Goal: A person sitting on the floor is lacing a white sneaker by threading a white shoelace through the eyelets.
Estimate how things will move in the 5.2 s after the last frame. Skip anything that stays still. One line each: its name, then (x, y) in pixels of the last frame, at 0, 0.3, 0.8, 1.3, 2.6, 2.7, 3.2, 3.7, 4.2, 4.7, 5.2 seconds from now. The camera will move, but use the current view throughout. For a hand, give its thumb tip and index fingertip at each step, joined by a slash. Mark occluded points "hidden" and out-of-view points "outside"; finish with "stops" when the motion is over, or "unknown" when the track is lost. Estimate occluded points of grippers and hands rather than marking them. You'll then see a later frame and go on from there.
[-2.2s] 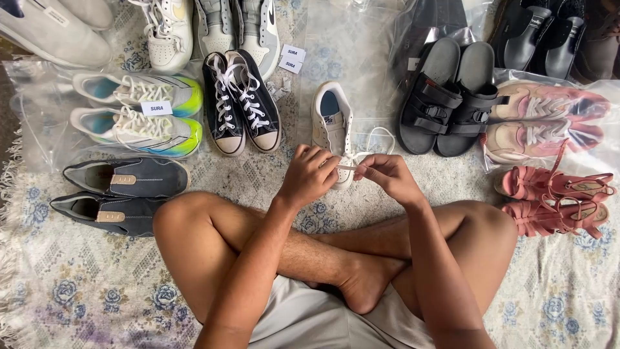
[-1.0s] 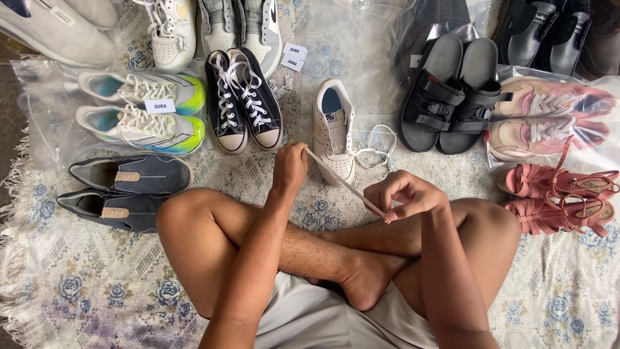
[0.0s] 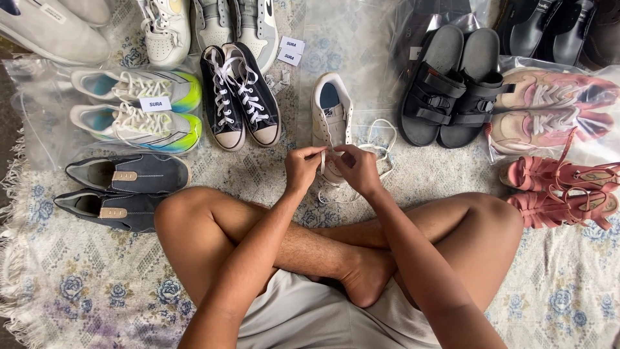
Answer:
white shoelace: (366, 151) (368, 151) (373, 152) (374, 150) (374, 150) (375, 151) (353, 149) (365, 144) (370, 145) (372, 147) (361, 147)
left hand: (325, 152)/(327, 148) (324, 155)/(328, 153) (324, 155)/(325, 156) (332, 157)/(325, 154) (325, 152)/(336, 135) (324, 151)/(333, 135) (324, 153)/(330, 138) (324, 156)/(331, 138) (348, 167)/(345, 132) (341, 159)/(350, 129) (327, 158)/(323, 140)
right hand: (334, 160)/(334, 151) (334, 163)/(335, 152) (341, 157)/(332, 150) (340, 157)/(331, 150) (338, 154)/(331, 150) (336, 151)/(332, 149) (354, 147)/(354, 142) (449, 122)/(446, 120) (464, 119)/(455, 116) (467, 118)/(462, 110) (436, 111)/(431, 114)

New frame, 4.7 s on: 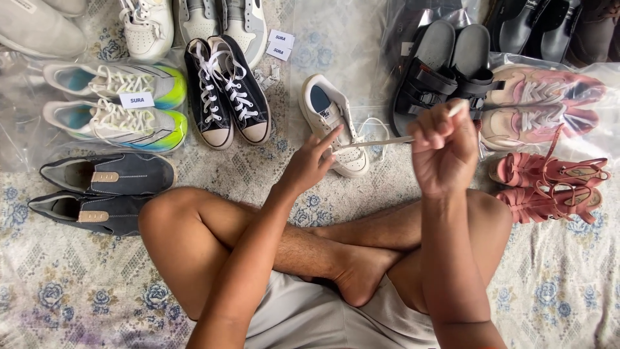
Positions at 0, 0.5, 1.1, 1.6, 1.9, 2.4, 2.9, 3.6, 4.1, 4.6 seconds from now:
white sneaker: (332, 124) (319, 127) (314, 128) (315, 128) (315, 128) (317, 126) (317, 125) stops
white shoelace: (366, 143) (355, 143) (355, 140) (364, 142) (335, 139) (330, 143) (333, 140) (348, 142) stops
left hand: (333, 155)/(342, 124) (318, 154)/(314, 136) (307, 157)/(312, 135) (308, 158)/(317, 132) (307, 158)/(316, 133) (320, 165)/(323, 131) (317, 154)/(323, 132) (320, 161)/(320, 129) (315, 165)/(318, 143) (318, 149)/(326, 128)
right hand: (463, 115)/(458, 106) (432, 107)/(427, 110) (500, 105)/(494, 115) (319, 153)/(320, 152) (338, 137)/(337, 132) (337, 139)/(336, 136) (336, 152)/(343, 142) (328, 174)/(328, 153) (335, 182)/(343, 181) (357, 160)/(351, 153)

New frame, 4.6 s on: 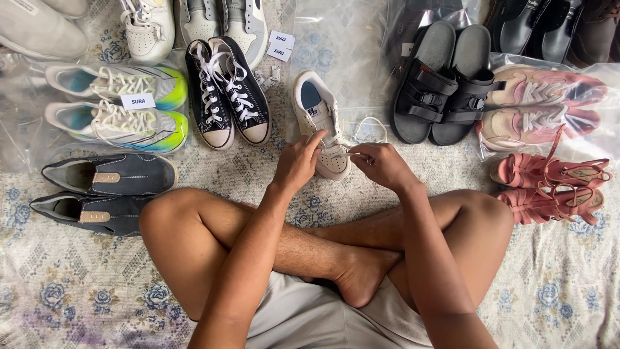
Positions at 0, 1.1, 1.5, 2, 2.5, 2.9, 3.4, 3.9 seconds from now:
white shoelace: (346, 146) (346, 146) (347, 147) (353, 148) (336, 136) (334, 121) (335, 133) (328, 122)
left hand: (317, 150)/(325, 129) (329, 158)/(331, 155) (327, 158)/(326, 157) (326, 165)/(324, 161) (322, 167)/(322, 164) (325, 165)/(326, 162) (325, 166)/(327, 163) (327, 169)/(330, 148)
right hand: (356, 161)/(350, 154) (351, 155)/(352, 151) (352, 157)/(353, 148) (372, 109)/(359, 97) (262, 24)/outside (349, 143)/(347, 122) (344, 149)/(347, 148) (328, 136)/(330, 139)

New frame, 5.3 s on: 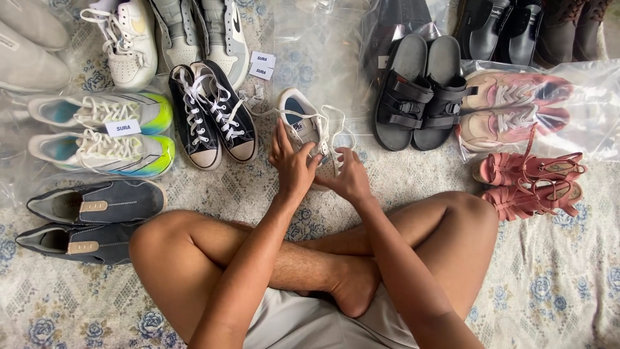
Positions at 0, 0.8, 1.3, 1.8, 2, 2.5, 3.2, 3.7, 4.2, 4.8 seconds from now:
left hand: (319, 156)/(315, 147) (314, 147)/(307, 143) (317, 157)/(316, 158) (321, 157)/(318, 153) (311, 150)/(304, 128) (316, 140)/(313, 147) (319, 142)/(315, 144) (312, 142)/(310, 144) (316, 159)/(314, 157) (317, 146)/(309, 138)

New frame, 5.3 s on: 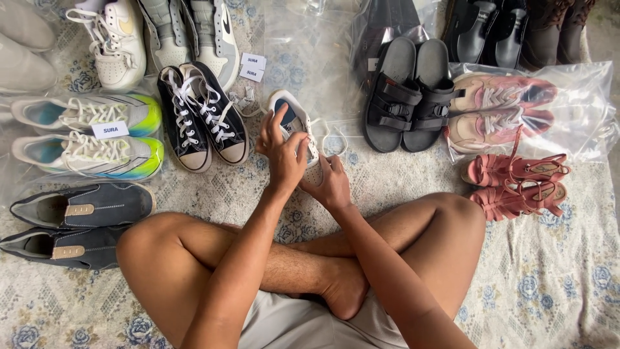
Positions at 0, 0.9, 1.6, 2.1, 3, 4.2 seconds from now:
white shoelace: (313, 142) (310, 142) (314, 144) (321, 132) (309, 146) (296, 160)
left hand: (307, 137)/(309, 137) (299, 154)/(296, 156) (309, 144)/(306, 145) (351, 87)/(344, 88) (299, 130)/(294, 132) (287, 167)/(279, 155)

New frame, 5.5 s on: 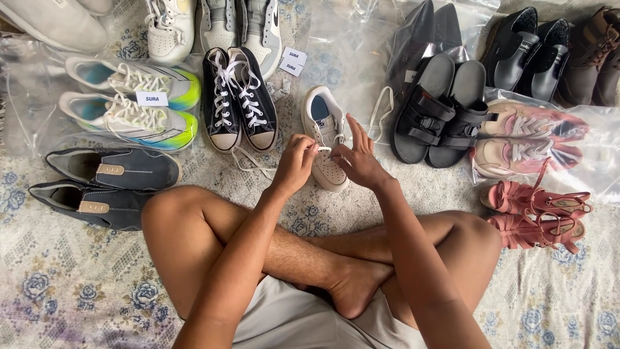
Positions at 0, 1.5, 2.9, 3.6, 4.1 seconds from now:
left hand: (316, 146)/(313, 152) (323, 150)/(323, 159) (267, 128)/(263, 130) (321, 155)/(321, 153) (312, 164)/(311, 163)
right hand: (335, 157)/(335, 154) (327, 154)/(330, 154) (361, 143)/(357, 133) (348, 153)/(346, 137) (348, 156)/(348, 144)

